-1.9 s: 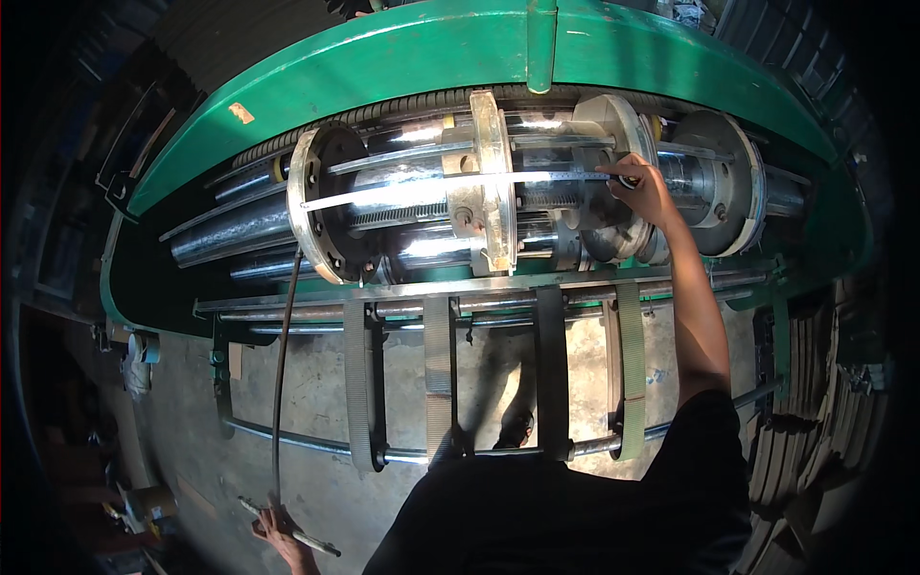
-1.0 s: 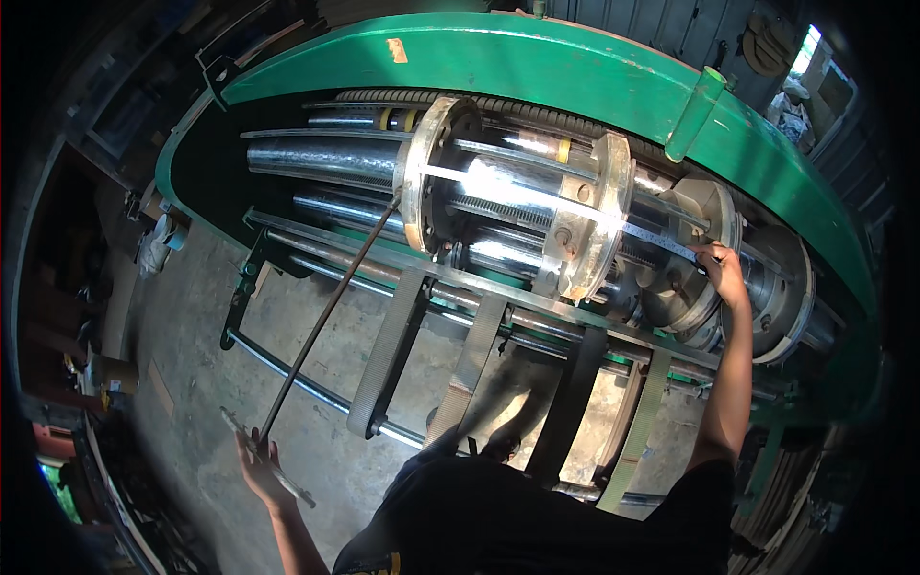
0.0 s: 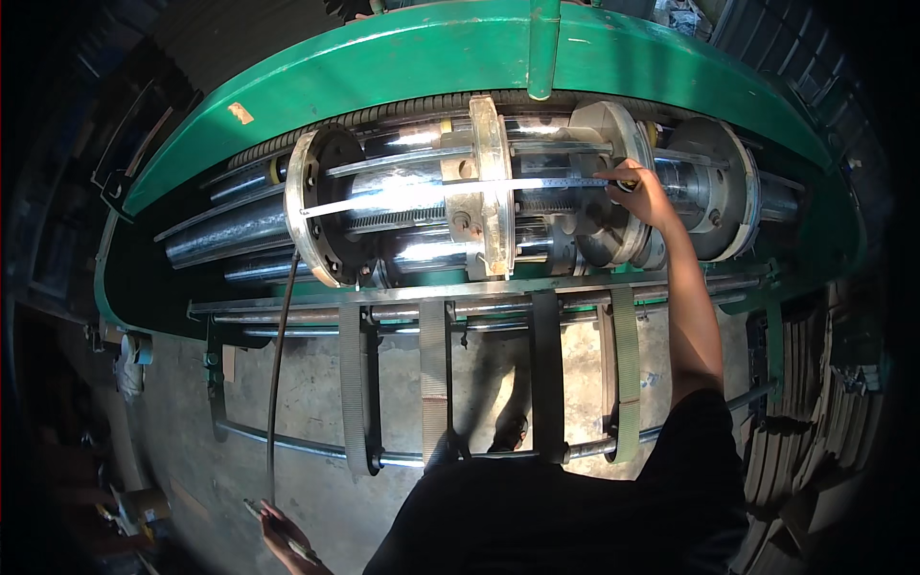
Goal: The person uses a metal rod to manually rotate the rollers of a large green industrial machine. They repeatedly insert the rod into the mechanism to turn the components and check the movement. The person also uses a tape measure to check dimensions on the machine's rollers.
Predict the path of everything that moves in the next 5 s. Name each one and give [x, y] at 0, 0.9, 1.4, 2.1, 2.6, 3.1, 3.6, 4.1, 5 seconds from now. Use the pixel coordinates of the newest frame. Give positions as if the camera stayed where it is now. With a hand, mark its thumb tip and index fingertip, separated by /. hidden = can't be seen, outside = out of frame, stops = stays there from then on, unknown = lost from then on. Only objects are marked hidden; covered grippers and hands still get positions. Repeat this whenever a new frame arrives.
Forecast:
tape measure: [625, 183] [625, 184] [627, 188] [624, 202] [622, 195] [623, 201] [623, 201] [626, 203] [619, 197]
right hand: [611, 193]/[599, 174] [611, 196]/[599, 176] [611, 199]/[600, 179] [618, 203]/[605, 193] [615, 201]/[602, 189] stops

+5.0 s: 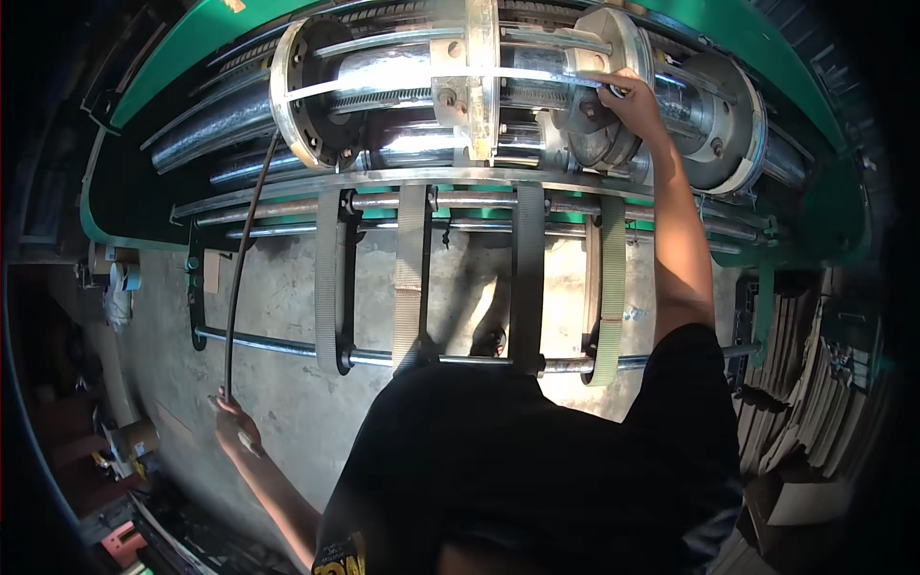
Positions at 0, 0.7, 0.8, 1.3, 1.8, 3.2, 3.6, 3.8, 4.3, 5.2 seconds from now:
long metal T-handle wrench rod: [239, 269] [245, 272] [244, 273] [239, 269] [228, 325] [272, 296] [269, 281] [271, 284] [269, 284] [268, 301]
tape measure: [615, 88] [590, 183] [574, 246] [525, 323] [519, 340] stops
left hand: [214, 411]/[215, 394] [221, 403]/[226, 386] [221, 406]/[226, 389] [215, 386]/[220, 384] [218, 404]/[246, 402] [299, 279]/[304, 280] [294, 266]/[303, 269] [292, 264]/[304, 269] [288, 258]/[296, 263] [278, 259]/[295, 253]
right hand: [602, 95]/[593, 79] [577, 181]/[576, 182] [561, 247]/[559, 244] [516, 332]/[528, 312] [293, 447]/[282, 386] [273, 411]/[268, 395] [269, 399]/[265, 383] [272, 399]/[266, 383] [271, 395]/[269, 378] [274, 411]/[267, 404]

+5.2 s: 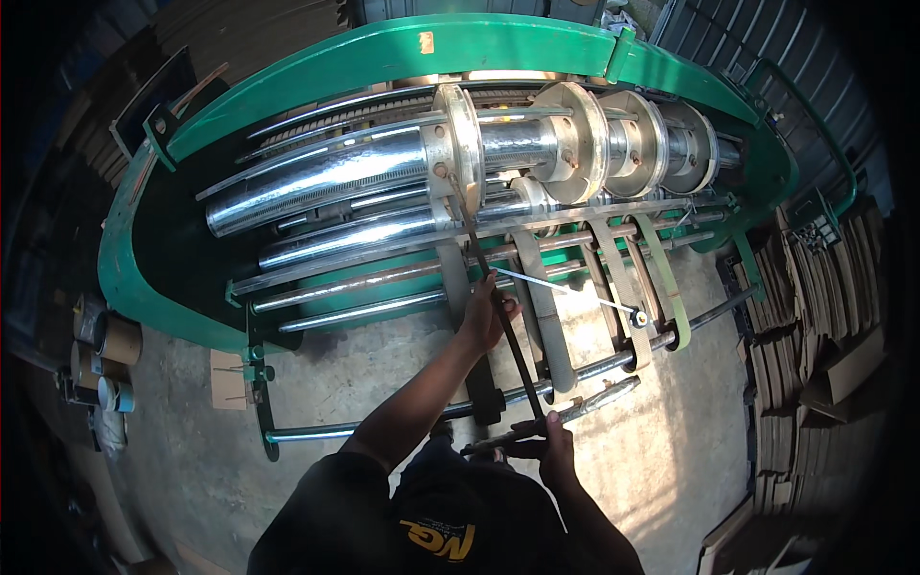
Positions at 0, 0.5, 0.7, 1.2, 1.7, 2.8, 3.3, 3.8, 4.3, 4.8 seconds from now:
long metal T-handle wrench rod: [502, 313] [508, 323] [510, 326] [503, 326] [488, 382] [506, 315] [505, 310] [502, 306] [506, 319] [577, 410]
left hand: [490, 278]/[497, 275] [430, 407]/[476, 386] [429, 417]/[457, 396] [391, 424]/[422, 424] [454, 323]/[482, 323] [489, 274]/[492, 266] [403, 389]/[449, 349] [371, 474]/[404, 431] [370, 427]/[412, 387] [505, 384]/[534, 409]
right hand: [555, 412]/[518, 429] [566, 405]/[524, 422] [538, 448]/[533, 454] [572, 421]/[576, 405] [560, 467]/[566, 465] [576, 415]/[573, 403] [582, 412]/[570, 405] [579, 421]/[589, 412] [543, 433]/[555, 427] [647, 429]/[639, 428]

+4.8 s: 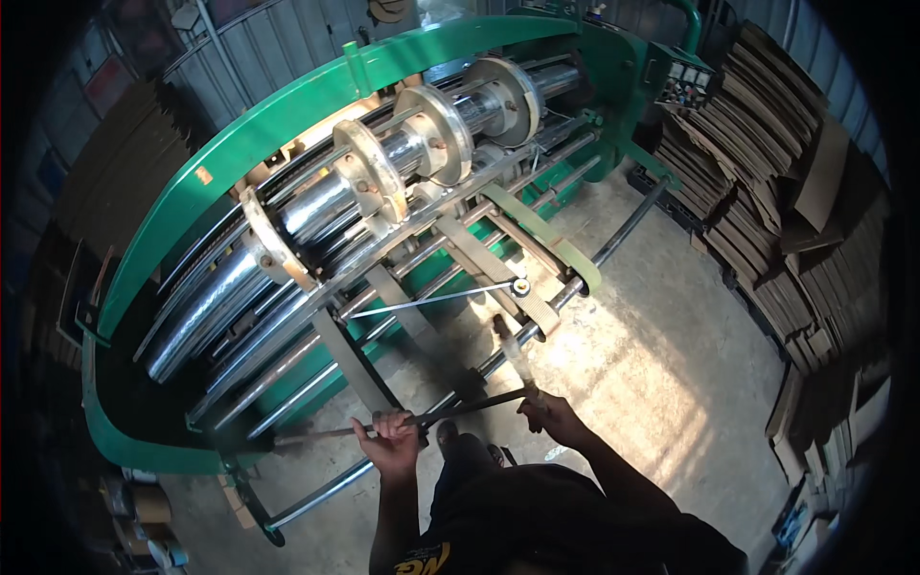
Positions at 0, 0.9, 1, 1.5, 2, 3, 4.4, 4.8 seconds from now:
long metal T-handle wrench rod: [424, 418] [639, 253] [645, 242] [629, 209] [627, 221] [617, 216] [583, 176] [583, 189]
left hand: [351, 416]/[376, 431] [621, 239]/[635, 245] [620, 230]/[634, 234] [582, 204]/[582, 205] [518, 187]/[514, 191] [514, 191]/[517, 191] [568, 234]/[566, 235] [604, 265]/[602, 263]
right hand: [525, 408]/[521, 408] [694, 313]/[692, 306] [700, 294]/[693, 280] [681, 240]/[672, 237] [680, 227]/[675, 227] [671, 214]/[668, 214] [601, 186]/[593, 179] [601, 199]/[591, 193]

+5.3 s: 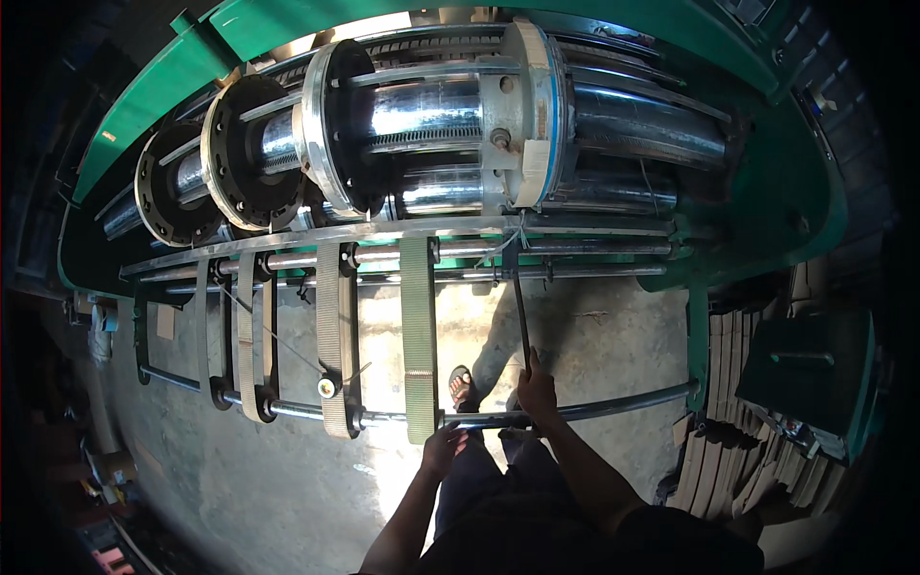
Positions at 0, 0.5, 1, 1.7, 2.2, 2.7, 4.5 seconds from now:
long metal T-handle wrench rod: [523, 328] [519, 328] [529, 311] [529, 326] [530, 323] [528, 336] [509, 353]
left hand: [451, 429]/[459, 424] [444, 396]/[450, 389] [452, 382]/[457, 383] [485, 384]/[494, 390] [506, 414]/[507, 430] [515, 422]/[509, 416] [510, 329]/[517, 334]
right hand: [524, 370]/[535, 346] [518, 377]/[530, 357] [523, 326]/[527, 331] [534, 338]/[523, 334] [542, 335]/[523, 330] [535, 423]/[552, 392] [508, 429]/[523, 398]

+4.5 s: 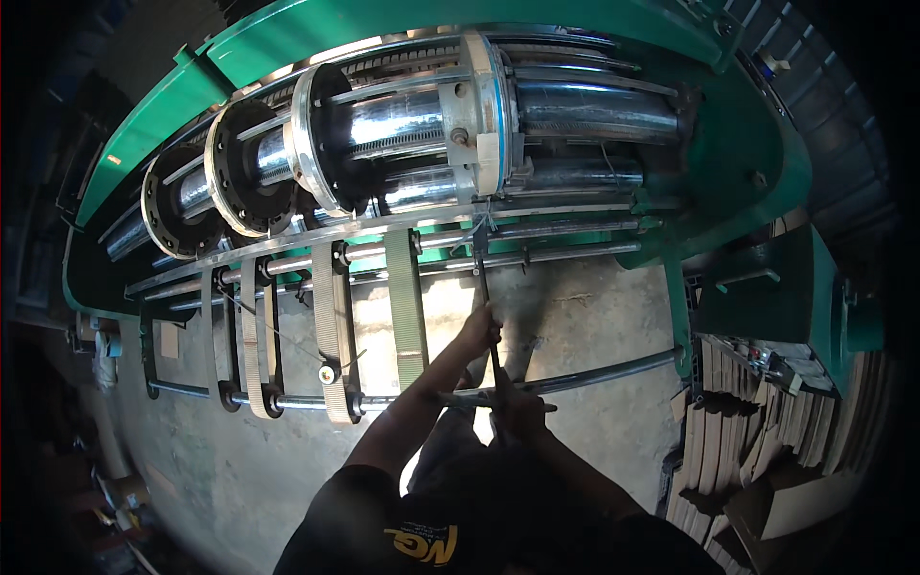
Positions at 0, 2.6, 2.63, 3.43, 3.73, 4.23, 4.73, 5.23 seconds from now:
long metal T-handle wrench rod: [490, 325] [500, 291] [501, 290] [526, 383] [464, 347] [438, 375] [437, 404] [406, 380]
left hand: [490, 304]/[498, 309] [396, 358]/[413, 363] [397, 359]/[412, 364] [514, 354]/[520, 351] [459, 339]/[474, 339] [373, 255]/[375, 253] [381, 221]/[383, 219] [380, 220]/[383, 218]
right hand: [494, 394]/[505, 363] [539, 383]/[562, 367] [538, 383]/[562, 367] [604, 431]/[583, 413] [537, 422]/[532, 407] [476, 474]/[481, 460] [471, 483]/[483, 480] [442, 468]/[452, 450]

